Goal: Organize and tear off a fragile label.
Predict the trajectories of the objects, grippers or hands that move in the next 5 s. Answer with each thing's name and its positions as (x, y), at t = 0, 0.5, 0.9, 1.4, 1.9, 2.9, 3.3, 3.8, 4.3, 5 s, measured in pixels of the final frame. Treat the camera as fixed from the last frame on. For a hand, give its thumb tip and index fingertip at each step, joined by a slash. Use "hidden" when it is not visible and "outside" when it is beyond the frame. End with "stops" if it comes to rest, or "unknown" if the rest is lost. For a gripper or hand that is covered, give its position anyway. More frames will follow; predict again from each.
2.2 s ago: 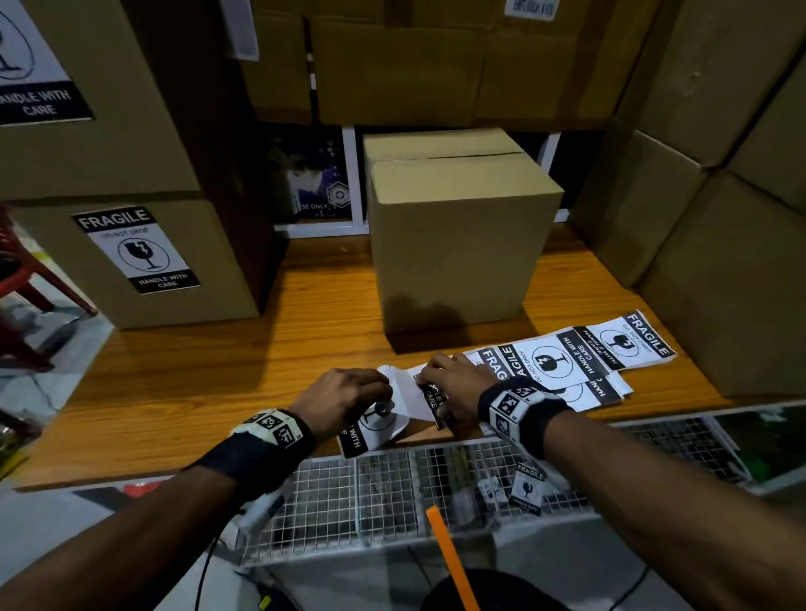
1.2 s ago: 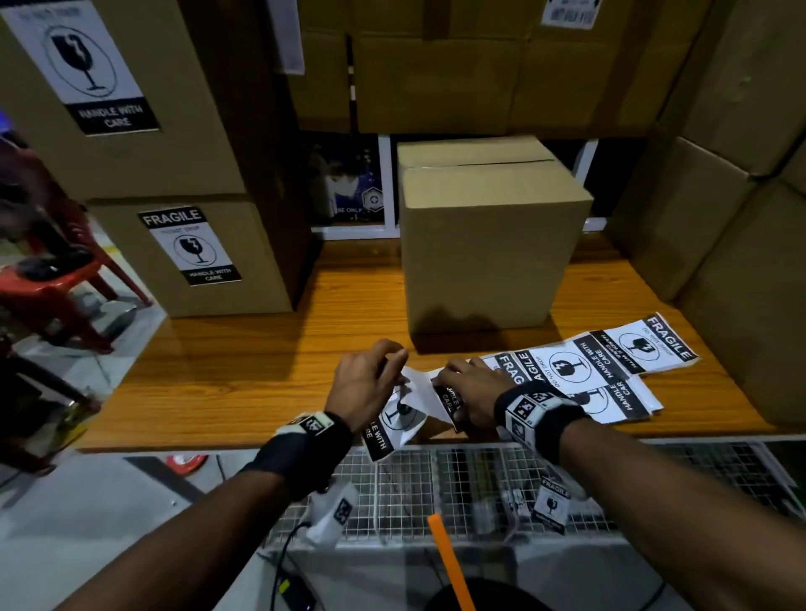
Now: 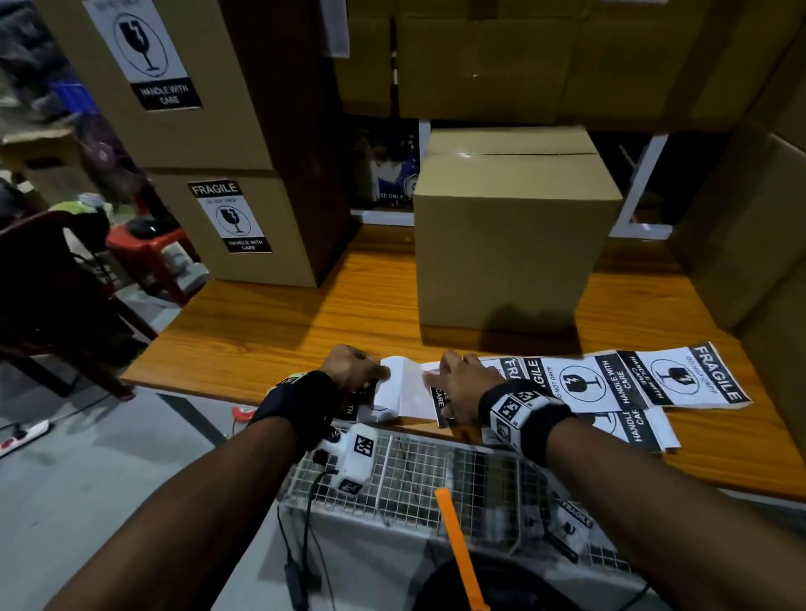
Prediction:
single fragile label: (401, 388) (392, 391) (385, 392) (371, 388) (356, 390) (298, 389) (283, 386) (177, 365) (307, 322) (398, 296)
strip of fragile labels: (583, 387) (575, 387) (573, 387) (572, 386) (573, 385) (541, 400) (543, 402) (519, 404) (533, 394) (533, 394)
left hand: (389, 376)/(380, 374) (376, 384)/(365, 381) (365, 390)/(347, 382) (339, 386)/(330, 381) (316, 384)/(304, 384) (268, 382)/(257, 382) (248, 380)/(238, 381) (155, 360)/(147, 364) (288, 310)/(281, 306) (409, 274)/(389, 264)
right hand: (444, 412)/(429, 385) (445, 410)/(425, 378) (445, 406)/(425, 378) (448, 407)/(423, 376) (445, 406)/(424, 377) (379, 406)/(375, 391) (384, 408)/(375, 393) (387, 403)/(379, 392) (300, 381)/(329, 332) (422, 298)/(420, 294)

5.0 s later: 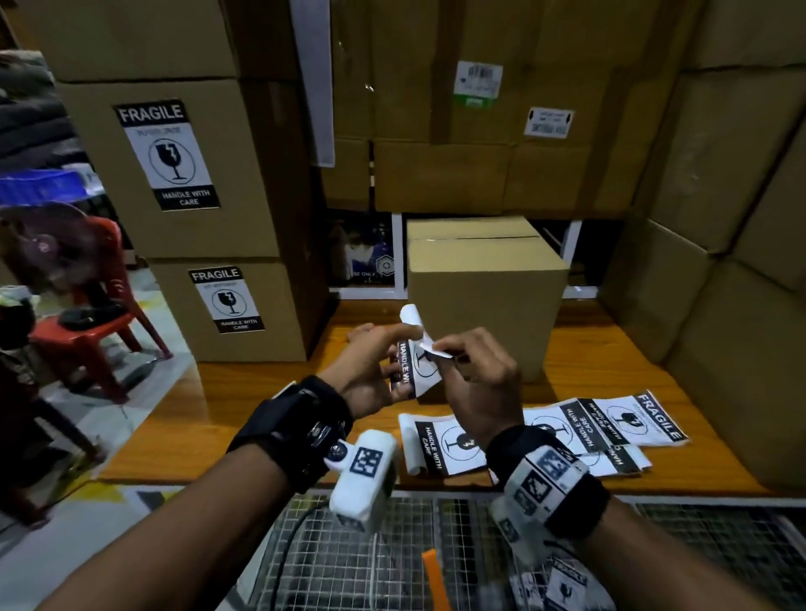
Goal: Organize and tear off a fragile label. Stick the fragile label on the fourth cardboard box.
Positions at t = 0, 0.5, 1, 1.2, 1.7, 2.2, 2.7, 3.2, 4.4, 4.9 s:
single fragile label: (418, 354) (435, 339) (472, 341) (479, 334) (486, 307) (482, 318) (476, 313) stops
left hand: (429, 334)/(400, 329) (453, 338)/(436, 330) (459, 285)/(442, 260) (475, 319)/(474, 292) (464, 301)/(466, 299) (462, 303)/(462, 298) (463, 317)/(448, 262) (453, 297)/(453, 262) (454, 293)/(453, 267) (451, 287)/(455, 262)
right hand: (441, 353)/(441, 350) (468, 339)/(470, 332) (500, 331)/(503, 319) (502, 323)/(505, 310) (519, 288)/(519, 281) (495, 299)/(497, 290) (492, 298)/(494, 292) (488, 295)/(490, 289) (479, 284)/(486, 265) (494, 317)/(483, 305)

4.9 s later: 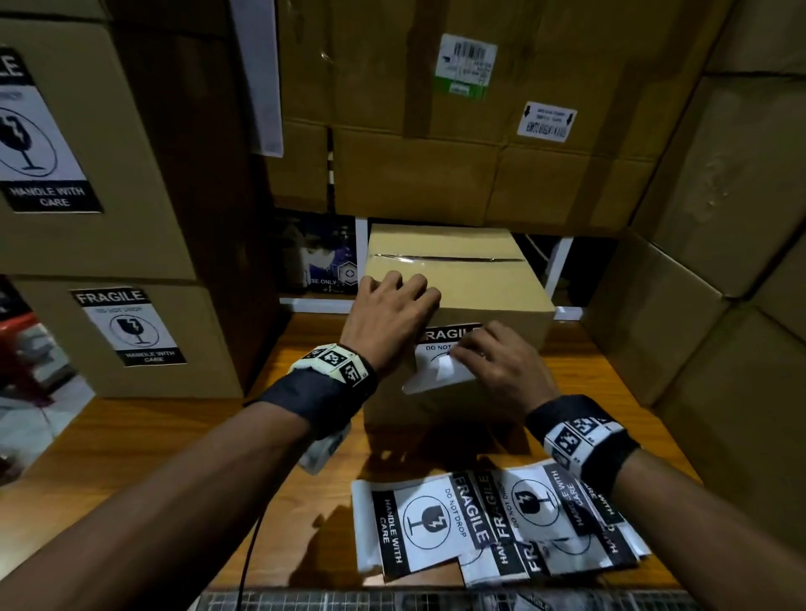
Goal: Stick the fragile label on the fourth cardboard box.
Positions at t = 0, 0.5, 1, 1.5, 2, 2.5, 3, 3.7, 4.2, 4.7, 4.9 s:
single fragile label: (445, 358) (449, 362) (450, 362) (453, 358) (446, 361) (449, 361) (452, 360) (454, 359) (424, 366) (441, 360) (442, 360)
left hand: (422, 327)/(428, 297) (422, 329)/(429, 295) (419, 322)/(430, 295) (427, 317)/(431, 295) (424, 313)/(431, 294) (425, 319)/(434, 293) (420, 316)/(434, 293) (412, 317)/(432, 292) (431, 327)/(426, 297) (422, 310)/(429, 291) (424, 309)/(430, 294)
right hand: (473, 365)/(460, 350) (480, 413)/(467, 392) (456, 417)/(444, 403) (432, 411)/(435, 403) (447, 387)/(450, 373) (455, 381)/(473, 362) (438, 395)/(468, 376) (444, 405)/(473, 378) (433, 338)/(446, 330) (486, 320)/(500, 315) (514, 347)/(519, 337)

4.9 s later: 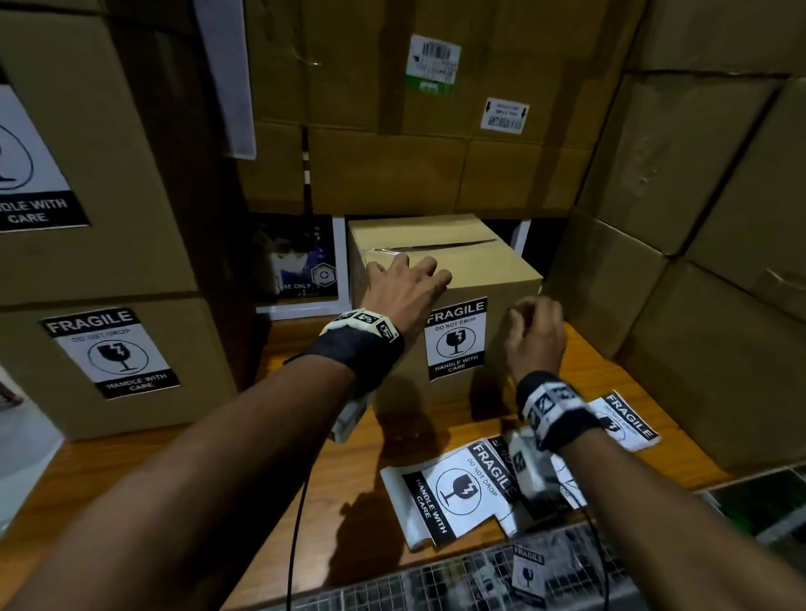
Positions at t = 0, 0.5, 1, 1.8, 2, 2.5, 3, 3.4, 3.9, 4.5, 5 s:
taped cardboard box: (445, 310) (445, 308) (445, 310) (440, 316) (437, 313) (422, 307) (352, 319) (314, 361) (200, 496) (101, 473) (116, 454)
single fragile label: (456, 338) (456, 337) (455, 339) (452, 341) (451, 340) (444, 340) (386, 381) (330, 463) outside outside outside
left hand: (433, 293)/(436, 278) (433, 294)/(434, 280) (431, 296)/(434, 278) (416, 319)/(435, 275) (384, 333)/(399, 276) (393, 332)/(396, 275) (299, 403)/(291, 314) (183, 511)/(152, 408) outside outside outside
right hand: (514, 318)/(518, 308) (434, 378)/(459, 356) (491, 372)/(497, 355) (499, 322)/(500, 271) (509, 325)/(502, 269) (509, 319)/(503, 265) (477, 351)/(482, 269) (444, 437)/(455, 340) outside/(241, 561) outside (81, 577)/(28, 501)

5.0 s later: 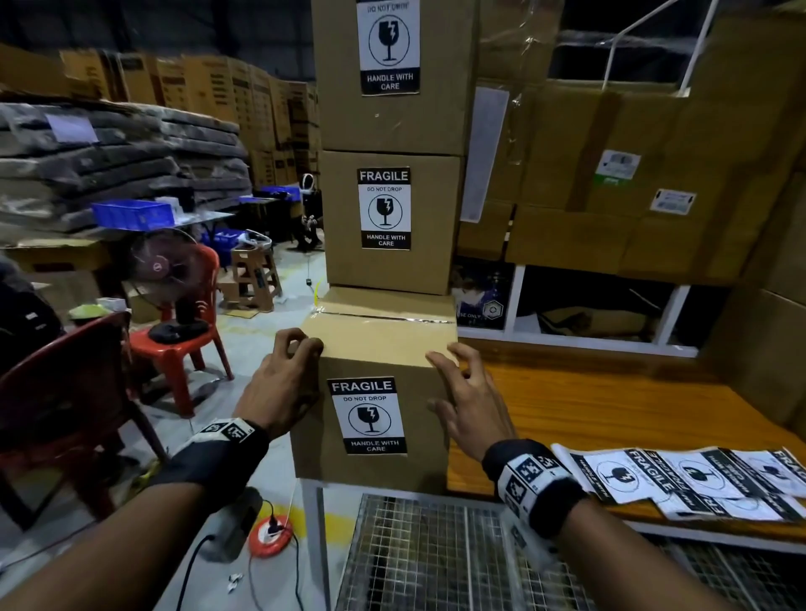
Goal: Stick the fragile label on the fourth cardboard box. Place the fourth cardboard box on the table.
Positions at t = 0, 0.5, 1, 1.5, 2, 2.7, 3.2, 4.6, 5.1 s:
taped cardboard box: (378, 388) (375, 387) (367, 375) stops
plain cardboard box: outside outside outside outside outside outside outside (633, 334) (596, 340)
left hand: (314, 404)/(319, 350) (326, 397)/(318, 343) (508, 421)/(504, 370) (728, 426)/(724, 378) outside outside outside (614, 351)/(619, 304) (564, 351)/(567, 313)
right hand: (434, 404)/(431, 356) (423, 400)/(429, 353) (573, 388)/(577, 371) outside/(803, 386) outside outside outside (707, 351)/(710, 311) (656, 351)/(653, 318)

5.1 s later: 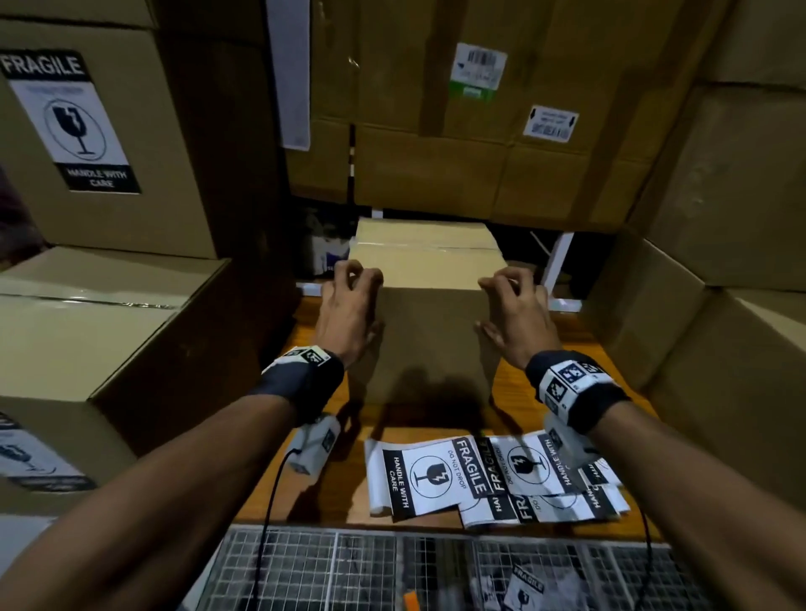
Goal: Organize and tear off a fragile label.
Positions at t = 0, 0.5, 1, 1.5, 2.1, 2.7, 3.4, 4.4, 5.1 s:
strip of fragile labels: (497, 476) (526, 459) (522, 461) (522, 462) (521, 463) (522, 462) stops
left hand: (373, 331)/(376, 281) (384, 465)/(385, 433) (374, 514)/(379, 496) (359, 508)/(381, 495) (360, 508)/(379, 497) (359, 522)/(376, 488) (337, 535)/(380, 506) (347, 535)/(388, 488) (337, 524)/(377, 486)
right hand: (484, 327)/(485, 285) (411, 461)/(416, 450) (390, 520)/(404, 503) (384, 512)/(396, 499) (386, 510)/(396, 505) (398, 500)/(408, 511) (402, 491)/(411, 499) (407, 486)/(412, 504) (393, 496)/(407, 505)

